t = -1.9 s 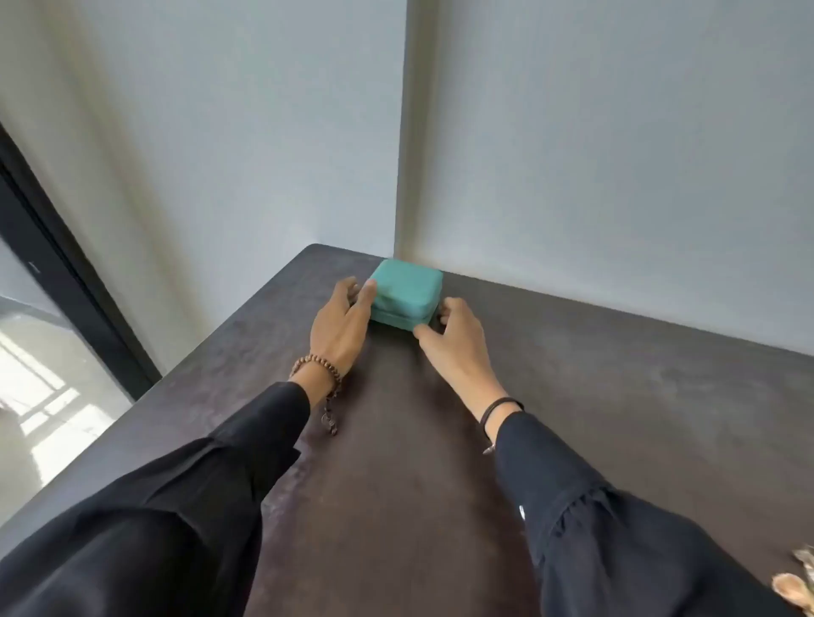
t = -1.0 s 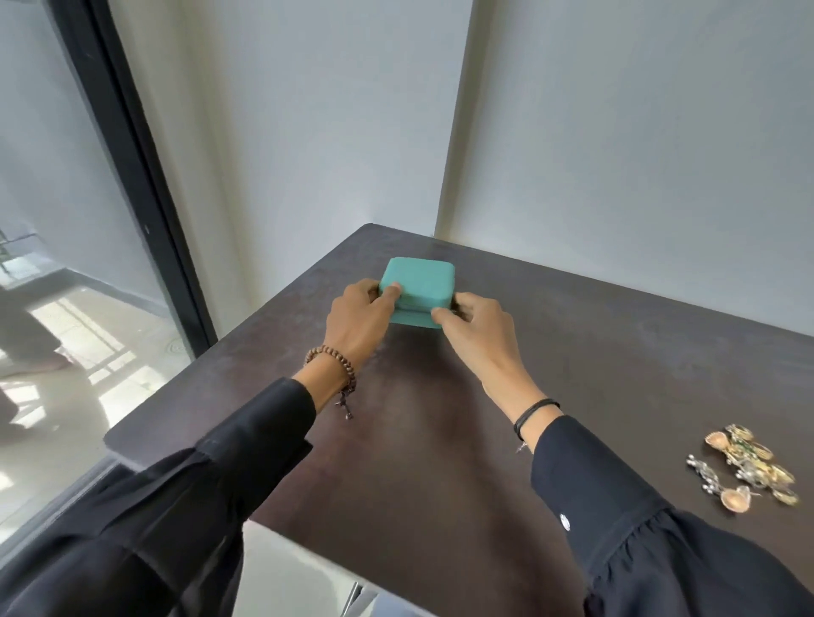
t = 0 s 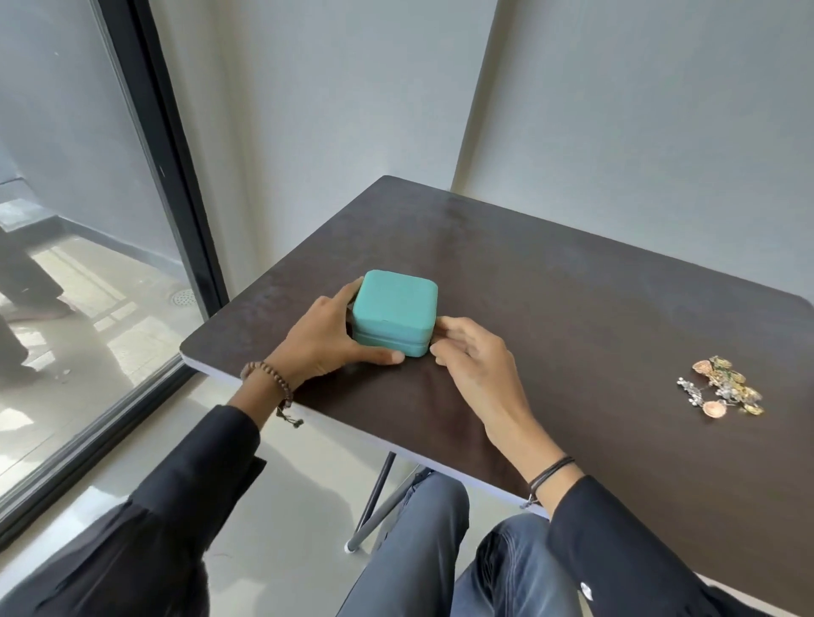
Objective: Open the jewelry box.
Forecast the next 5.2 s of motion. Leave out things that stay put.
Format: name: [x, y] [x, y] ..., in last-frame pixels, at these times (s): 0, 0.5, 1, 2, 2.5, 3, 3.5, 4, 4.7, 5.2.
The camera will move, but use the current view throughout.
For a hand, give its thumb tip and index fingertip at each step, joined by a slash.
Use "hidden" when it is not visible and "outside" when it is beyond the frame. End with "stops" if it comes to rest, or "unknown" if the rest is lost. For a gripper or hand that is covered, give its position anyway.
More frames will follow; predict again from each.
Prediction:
teal jewelry box: [394, 313] [400, 318] [400, 316] [406, 304] [431, 292] [412, 295] [402, 302] [427, 312] [432, 318] [435, 314]
left hand: [408, 359]/[381, 279] [407, 349]/[380, 285] [385, 343]/[393, 297] [395, 323]/[401, 289] [427, 313]/[422, 275] [421, 324]/[407, 271] [419, 337]/[396, 263] [420, 342]/[367, 245] [420, 354]/[412, 282] [433, 284]/[418, 270]
right hand: [441, 347]/[427, 322] [450, 315]/[437, 313] [440, 301]/[420, 300] [456, 295]/[453, 299] [492, 300]/[485, 307] [432, 312]/[424, 307] [401, 307]/[396, 309] [391, 258]/[402, 273] [456, 281]/[456, 292] [473, 308]/[464, 310]

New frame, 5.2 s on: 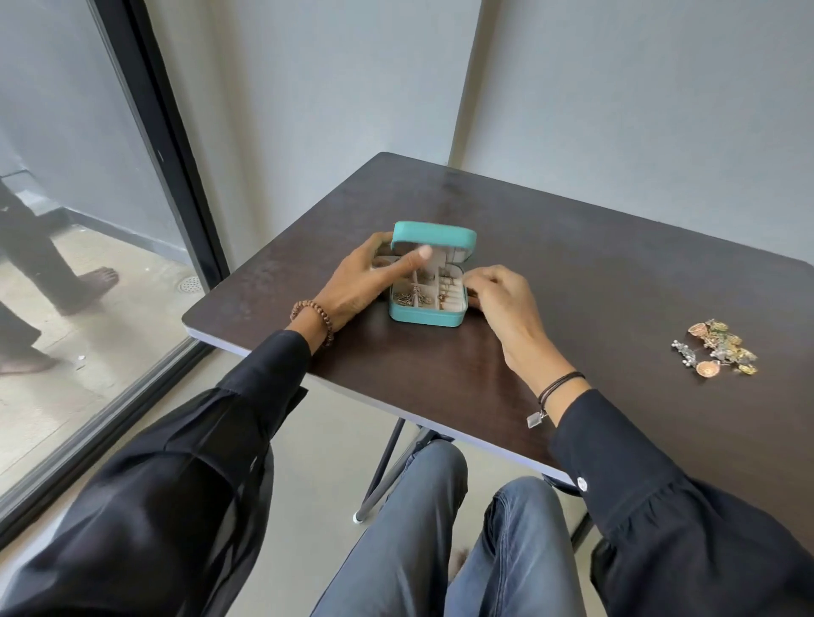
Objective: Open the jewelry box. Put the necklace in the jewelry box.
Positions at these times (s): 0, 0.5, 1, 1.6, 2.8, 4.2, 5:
teal jewelry box: [429, 282] [432, 267] stops
gold pendant necklace: hidden [447, 292] [447, 292] [453, 280] [453, 266] [667, 318] [788, 383]
left hand: [425, 251]/[412, 240] [411, 220]/[409, 244] [409, 225]/[408, 243] [411, 226]/[411, 244] [408, 225]/[407, 241] [657, 183]/[627, 205] [761, 251]/[733, 257]
right hand: [466, 275]/[458, 278] [455, 277]/[450, 272] [449, 254]/[453, 257] [461, 248]/[455, 248] [470, 208]/[449, 200] [687, 199]/[674, 206] [771, 230]/[752, 252]

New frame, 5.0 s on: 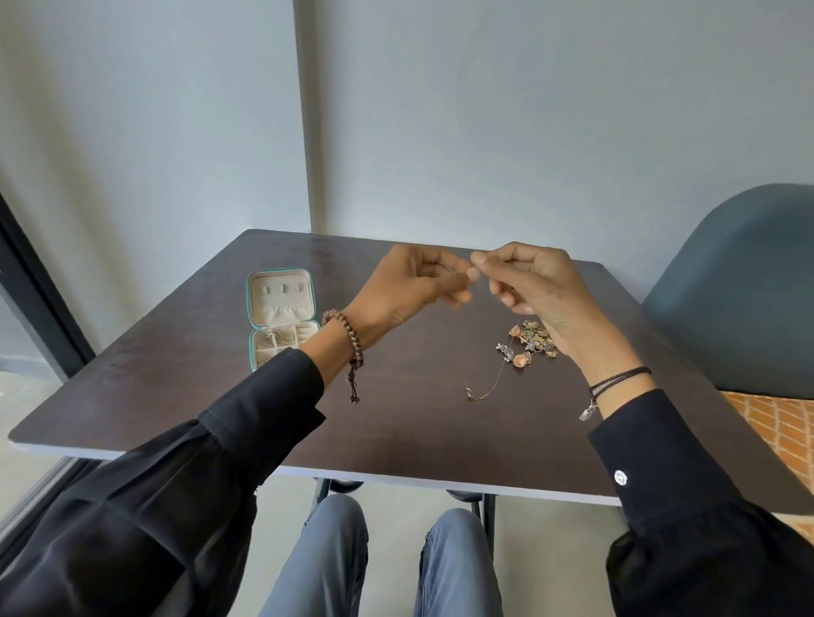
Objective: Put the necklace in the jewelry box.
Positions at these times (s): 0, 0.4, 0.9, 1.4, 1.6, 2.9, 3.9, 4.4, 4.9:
teal jewelry box: [284, 324] [284, 324] [284, 324] [284, 324] [284, 324] [281, 330] [277, 333] [269, 334] [269, 334]
gold pendant necklace: [499, 360] [485, 344] [474, 355] [469, 368] [466, 362] stops
silver necklace with heart pendant: hidden hidden hidden [272, 339] [272, 339] hidden [272, 336] [280, 307] [346, 299]
left hand: [475, 272]/[470, 278] [483, 270]/[483, 274] [471, 280]/[468, 289] [447, 301]/[444, 306] [440, 306]/[440, 305] [254, 331]/[253, 318] [249, 332]/[252, 320] [254, 251]/[290, 271] [319, 267]/[318, 280]
right hand: [478, 257]/[480, 272] [503, 238]/[521, 255] [483, 277]/[482, 281] [462, 298]/[462, 301] [457, 306]/[455, 305] [295, 332]/[289, 327] [278, 319]/[277, 322] [288, 263]/[288, 265] [356, 241]/[357, 243]

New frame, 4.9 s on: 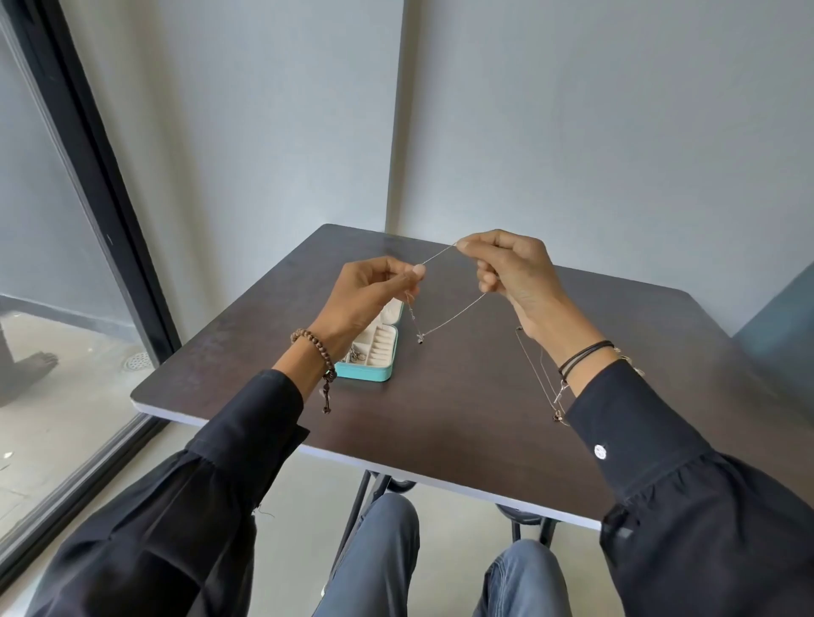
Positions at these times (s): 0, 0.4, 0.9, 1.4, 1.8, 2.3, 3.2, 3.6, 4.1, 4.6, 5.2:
silver necklace with heart pendant: [439, 305] [462, 326] [488, 327] [509, 346] [512, 342] [510, 354] [522, 350] [526, 350] [524, 333] [531, 336] [529, 338]
left hand: [423, 271]/[419, 284] [460, 261]/[454, 274] [482, 282]/[475, 303] [522, 253]/[509, 271] [528, 243]/[515, 265] [532, 248]/[524, 269] [516, 328]/[499, 321] [506, 316]/[505, 316] [487, 304]/[496, 312] [504, 313]/[511, 322] [511, 315]/[507, 310]
right hand: [461, 249]/[460, 251] [487, 270]/[487, 264] [525, 257]/[528, 280] [526, 272]/[517, 294] [493, 334]/[490, 325] [487, 335]/[484, 333] [518, 314]/[508, 317] [520, 311]/[515, 319] [525, 303]/[518, 318] [530, 297]/[527, 317] [525, 302]/[518, 310]

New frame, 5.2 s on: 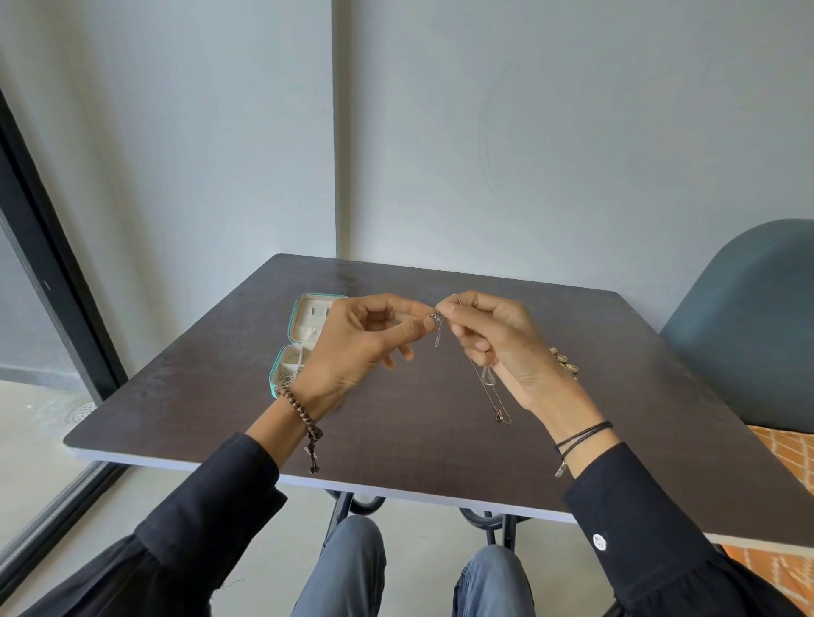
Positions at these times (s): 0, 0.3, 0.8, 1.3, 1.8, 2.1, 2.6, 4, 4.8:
silver necklace with heart pendant: [455, 342] [452, 344] [450, 330] [449, 326] [449, 326] [398, 355] [439, 351] [459, 370] [445, 383]
left hand: [431, 322]/[429, 318] [423, 318]/[422, 318] [426, 298]/[432, 291] [418, 293]/[427, 294] [406, 288]/[422, 297] [413, 282]/[430, 293] [419, 273]/[432, 287] [451, 318]/[449, 317] [422, 339]/[427, 335]
right hand: [445, 310]/[440, 317] [444, 308]/[445, 319] [442, 307]/[436, 307] [442, 300]/[441, 304] [445, 297]/[438, 311] [449, 299]/[441, 310] [438, 304]/[436, 303] [460, 295]/[456, 311] [440, 337]/[434, 331]

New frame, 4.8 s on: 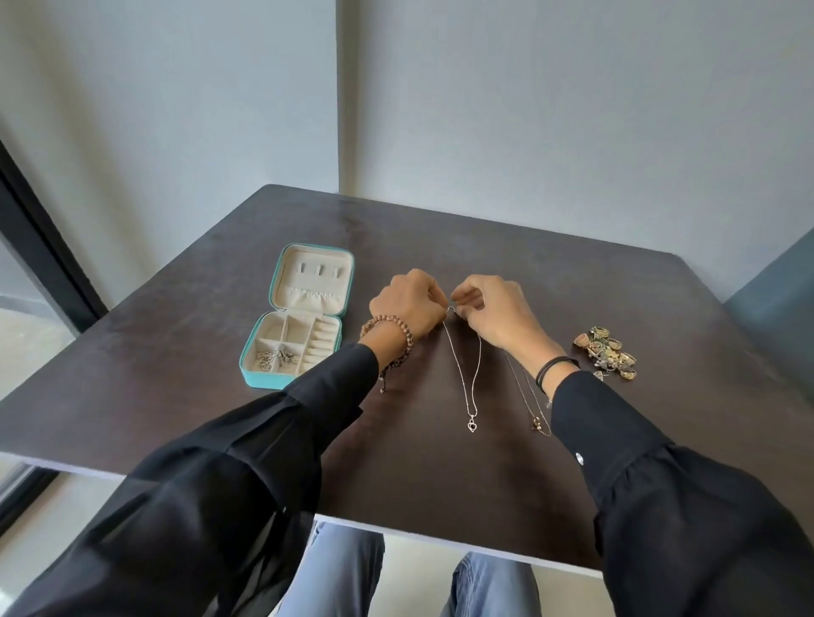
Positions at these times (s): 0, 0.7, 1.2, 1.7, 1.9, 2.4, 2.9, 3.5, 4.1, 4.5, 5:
silver chain necklace with small pendant: [275, 357] [275, 357] [254, 356] [240, 346] [257, 302] [341, 288] [398, 312] [424, 325] [433, 310] [418, 333] [391, 324]
left hand: [441, 312]/[447, 307] [267, 321]/[273, 314] [248, 340]/[242, 335] [219, 321]/[225, 317] [247, 271]/[266, 286] [347, 272]/[351, 279] [383, 241]/[382, 248] [418, 229]/[412, 233] [427, 192]/[427, 176] [447, 186]/[455, 177] [410, 150]/[434, 142]
right hand: [464, 309]/[457, 300] [311, 335]/[306, 329] [281, 346]/[260, 342] [263, 326]/[256, 323] [274, 286]/[273, 282] [363, 230]/[359, 224] [435, 243]/[429, 247] [469, 241]/[461, 250] [457, 242]/[454, 234] [411, 288]/[418, 282] [419, 291]/[434, 314]

